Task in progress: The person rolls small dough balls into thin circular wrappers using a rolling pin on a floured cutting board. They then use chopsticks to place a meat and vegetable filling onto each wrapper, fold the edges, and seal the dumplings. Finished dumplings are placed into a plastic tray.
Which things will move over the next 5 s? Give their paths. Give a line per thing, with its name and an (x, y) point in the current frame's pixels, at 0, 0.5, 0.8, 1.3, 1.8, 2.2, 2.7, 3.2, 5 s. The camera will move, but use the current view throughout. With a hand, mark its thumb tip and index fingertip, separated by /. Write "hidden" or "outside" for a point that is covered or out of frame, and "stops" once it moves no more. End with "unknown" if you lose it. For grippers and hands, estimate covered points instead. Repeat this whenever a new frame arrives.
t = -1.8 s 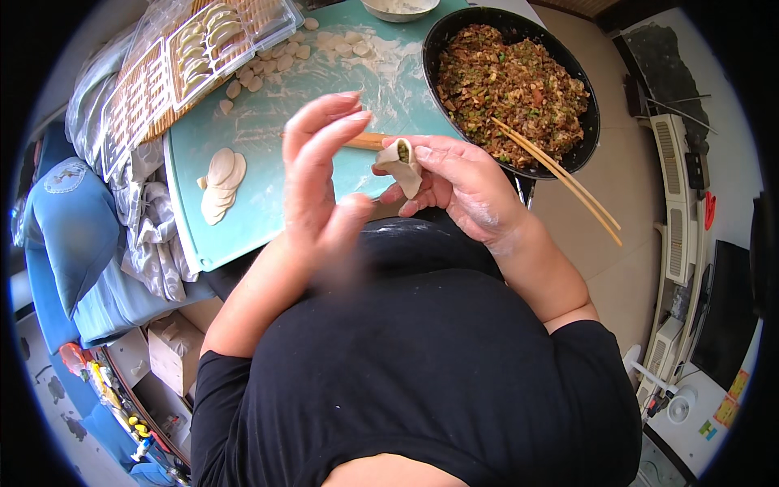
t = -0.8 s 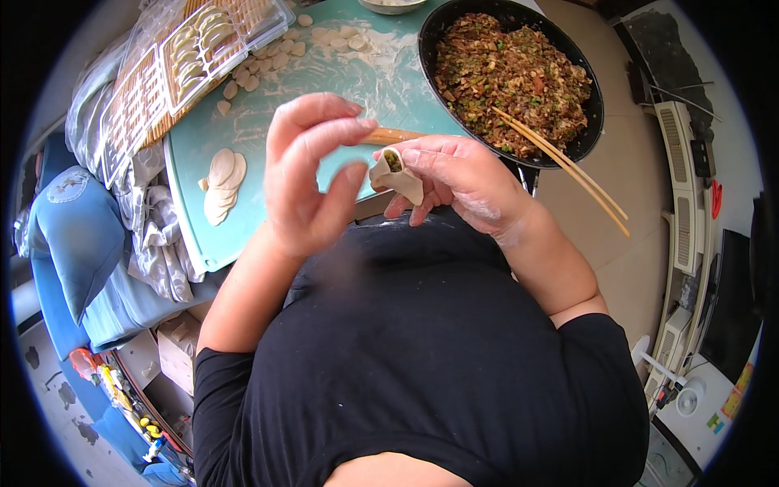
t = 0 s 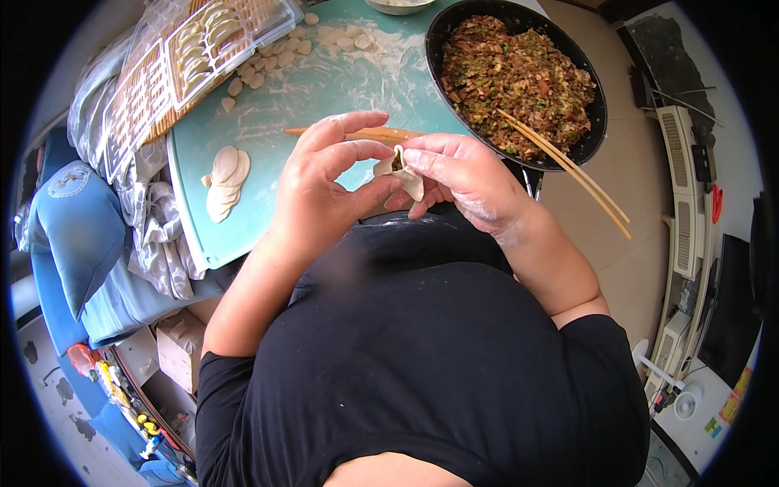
folded dumpling: (400, 173) (403, 173) (406, 175) (410, 185) (410, 188) (408, 188) (395, 177) (379, 166) (334, 157)
left hand: (391, 182)/(387, 152) (384, 175)/(386, 157) (386, 178)/(388, 155) (393, 186)/(398, 162) (389, 189)/(392, 167) (390, 189)/(401, 167) (384, 184)/(385, 146) (380, 171)/(372, 122) (328, 163)/(347, 144)
right hand: (410, 152)/(382, 156) (409, 151)/(380, 153) (415, 148)/(384, 153) (411, 159)/(382, 157) (415, 154)/(381, 163) (414, 158)/(381, 156) (415, 157)/(382, 155) (402, 143)/(376, 143) (357, 162)/(376, 167)

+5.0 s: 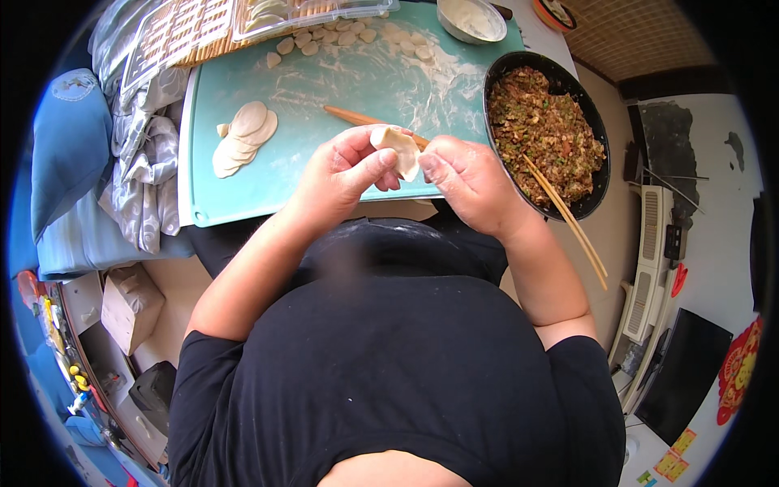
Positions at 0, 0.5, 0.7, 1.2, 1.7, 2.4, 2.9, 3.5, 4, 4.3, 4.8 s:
folded dumpling: (398, 149) (385, 139) (383, 143) (376, 60) outside outside stops
round dough wrapper: (248, 118) (248, 118) (248, 118) (248, 118) (248, 118) (248, 118) (258, 120) (320, 86) (393, 91) (425, 99) (461, 123)
pair of wooden chopsticks: (568, 217) (568, 217) (568, 217) (568, 217) (568, 217) (568, 217) (568, 217) (568, 217) (575, 211) (591, 200) (599, 189)
left hand: (394, 152)/(410, 142) (388, 154)/(389, 119) (391, 161)/(387, 118) (329, 151)/(324, 120) (286, 162)/(282, 145) (238, 141)/(239, 139) (259, 109)/(246, 110) (300, 73)/(306, 71) (366, 76)/(379, 72) (401, 76)/(417, 78) (421, 95)/(465, 96)
right hand: (422, 161)/(430, 172) (409, 167)/(415, 178) (406, 163)/(405, 156) (380, 72)/(369, 55) outside outside (462, 96)/(458, 87) (569, 245)/(556, 249) (599, 216)/(595, 208) (585, 180)/(578, 173) (603, 173)/(592, 163)

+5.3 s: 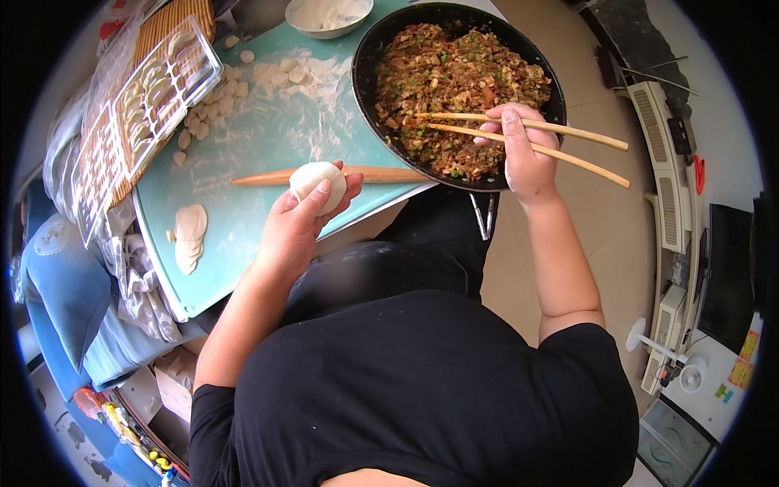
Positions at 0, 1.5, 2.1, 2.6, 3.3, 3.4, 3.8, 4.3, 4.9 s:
round dough wrapper: (316, 186) (368, 138) (406, 123) (404, 119) (411, 125) (409, 125) (388, 127) (353, 140) (347, 141)
pair of wooden chopsticks: (527, 134) (548, 125) (526, 192) (585, 154) (556, 153) (563, 139) (579, 133) (536, 125) (503, 120)
left hand: (326, 179)/(340, 168) (354, 118)/(378, 114) (363, 94)/(415, 89) (365, 90)/(415, 86) (377, 91)/(417, 91) (374, 93)/(413, 91) (353, 100)/(397, 98) (319, 117)/(365, 113) (312, 120)/(356, 113)
right hand: (507, 112)/(487, 114) (559, 108)/(541, 111) (525, 192)/(517, 173) (613, 146)/(586, 132) (598, 153)/(570, 140) (613, 148)/(586, 134) (586, 114)/(564, 109) (521, 101)/(503, 98) (471, 98)/(460, 101)

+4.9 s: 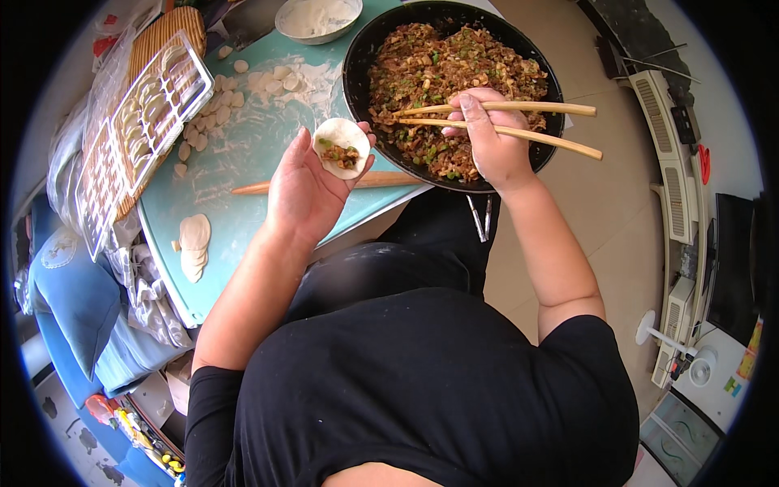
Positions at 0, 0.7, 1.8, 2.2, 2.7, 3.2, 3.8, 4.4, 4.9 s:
round dough wrapper: (341, 147) (380, 123) (378, 142) (329, 151) (337, 160) (365, 191) (370, 193) stops
pair of wooden chopsticks: (499, 118) (512, 186) (529, 130) (546, 131) (543, 135) (534, 142) (554, 138) (537, 138) (535, 138)
left hand: (305, 129)/(350, 119) (337, 102)/(386, 94) (329, 113)/(388, 108) (291, 136)/(337, 123) (297, 142)/(345, 134) (330, 165)/(375, 165) (335, 167)/(379, 169) (336, 167)/(380, 170) unknown
right hand: (463, 98)/(453, 102) (499, 184)/(494, 163) (573, 108)/(538, 111) (528, 106)/(510, 105) (532, 112)/(513, 112) (529, 117)/(509, 123) (562, 114)/(541, 120) (540, 112)/(521, 123) (541, 113)/(521, 121)

